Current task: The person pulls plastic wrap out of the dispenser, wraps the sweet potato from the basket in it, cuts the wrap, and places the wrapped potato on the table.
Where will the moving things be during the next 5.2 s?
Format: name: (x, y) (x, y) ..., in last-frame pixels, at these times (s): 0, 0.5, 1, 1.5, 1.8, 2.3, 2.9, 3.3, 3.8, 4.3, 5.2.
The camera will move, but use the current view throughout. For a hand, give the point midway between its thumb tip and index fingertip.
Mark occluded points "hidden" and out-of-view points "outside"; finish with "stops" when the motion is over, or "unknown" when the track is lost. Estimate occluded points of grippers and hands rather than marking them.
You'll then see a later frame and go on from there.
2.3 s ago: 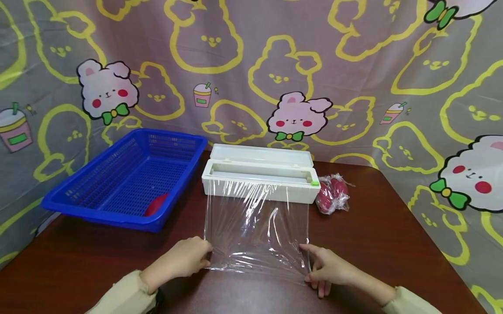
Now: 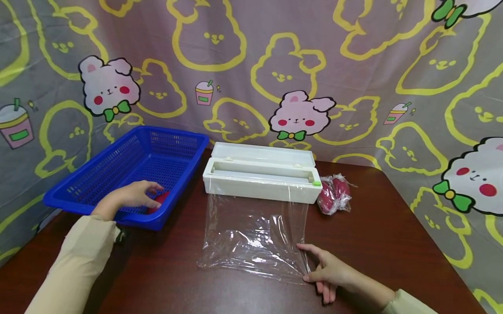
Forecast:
red sweet potato: (160, 200) (160, 200) (161, 192) (153, 171) (173, 164) (230, 190) (261, 224) (264, 239) (264, 247) (264, 248) (267, 236)
clear plastic wrap sheet: (255, 233) (255, 233) (255, 233) (254, 233) (255, 234) (255, 234) (255, 236) (255, 233) (256, 232) (257, 230) (262, 220)
left hand: (161, 199) (158, 204) (157, 195) (150, 172) (170, 169) (225, 193) (255, 223) (256, 239) (258, 245) (240, 243) (221, 256)
right hand: (300, 262) (300, 262) (300, 262) (300, 262) (300, 262) (300, 262) (300, 262) (300, 263) (299, 262) (306, 264) (309, 249)

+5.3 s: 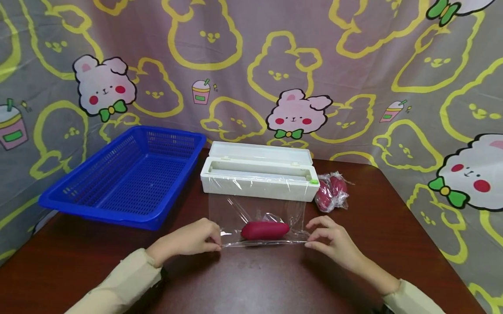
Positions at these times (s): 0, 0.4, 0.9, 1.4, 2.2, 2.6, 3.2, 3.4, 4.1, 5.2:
red sweet potato: (265, 230) (259, 212) (264, 232) (262, 227) (261, 219) (262, 213) (263, 206) (264, 201) (263, 188) (261, 194)
clear plastic wrap sheet: (259, 217) (259, 212) (262, 215) (260, 217) (260, 213) (261, 208) (263, 201) (264, 198) (262, 189) (260, 194)
left hand: (220, 252) (219, 245) (219, 240) (221, 226) (228, 218) (232, 219) (231, 208) (234, 200) (235, 179) (243, 199)
right hand: (306, 246) (310, 244) (309, 241) (300, 228) (292, 225) (291, 222) (294, 207) (294, 201) (282, 194) (279, 201)

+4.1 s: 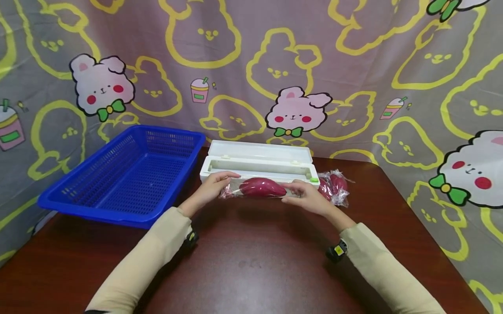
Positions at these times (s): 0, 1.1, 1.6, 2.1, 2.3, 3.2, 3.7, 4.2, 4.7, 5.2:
red sweet potato: (263, 188) (259, 192) (258, 200) (258, 202) (259, 204) (251, 206) stops
clear plastic wrap sheet: (262, 188) (260, 192) (259, 198) (259, 200) (259, 202) (242, 204) stops
left hand: (235, 178) (243, 198) (241, 201) (240, 201) (239, 200) (289, 184) (316, 178) (319, 180) (315, 180) (312, 181)
right hand: (282, 193) (279, 200) (279, 205) (280, 207) (277, 206) (312, 181) (311, 180) (312, 180) (307, 181) (306, 182)

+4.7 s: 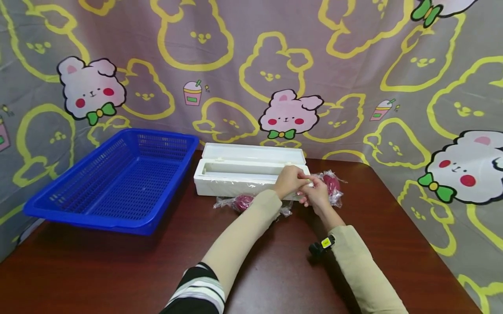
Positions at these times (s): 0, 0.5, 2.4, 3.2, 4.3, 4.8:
left hand: (308, 181) (305, 182) (209, 174) (196, 173) (204, 172) (215, 193)

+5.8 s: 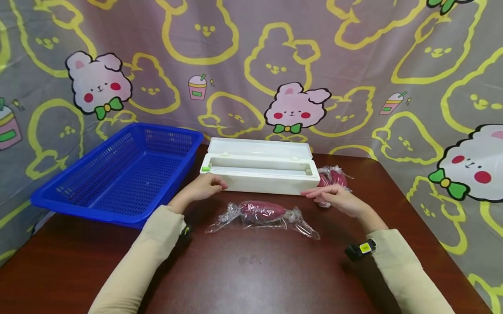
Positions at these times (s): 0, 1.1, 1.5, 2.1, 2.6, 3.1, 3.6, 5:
red sweet potato: (262, 211) (265, 212) (264, 212) (265, 222) (265, 227) (267, 234) (268, 230) (264, 218)
clear plastic wrap sheet: (263, 216) (264, 216) (264, 213) (264, 223) (264, 227) (265, 234) (266, 232) (264, 218)
left hand: (226, 191) (258, 215) (255, 215) (254, 224) (249, 228) (247, 233) (243, 226) (254, 215)
right hand: (310, 198) (272, 217) (273, 215) (279, 222) (281, 228) (284, 238) (288, 237) (279, 218)

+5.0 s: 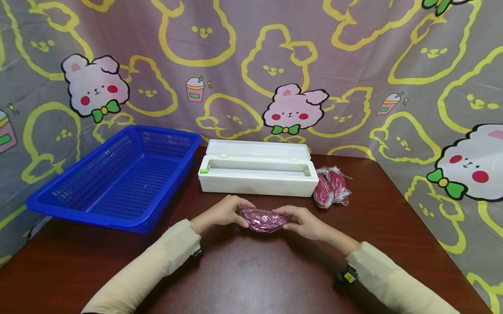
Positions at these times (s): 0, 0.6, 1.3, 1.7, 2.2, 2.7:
red sweet potato: (263, 220) (267, 225) (294, 223) (316, 225) (330, 229) hidden
clear plastic wrap sheet: (263, 220) (266, 224) (293, 222) (315, 224) (329, 228) hidden
right hand: (278, 220) (280, 228) (305, 230) (328, 233) (342, 240) unknown

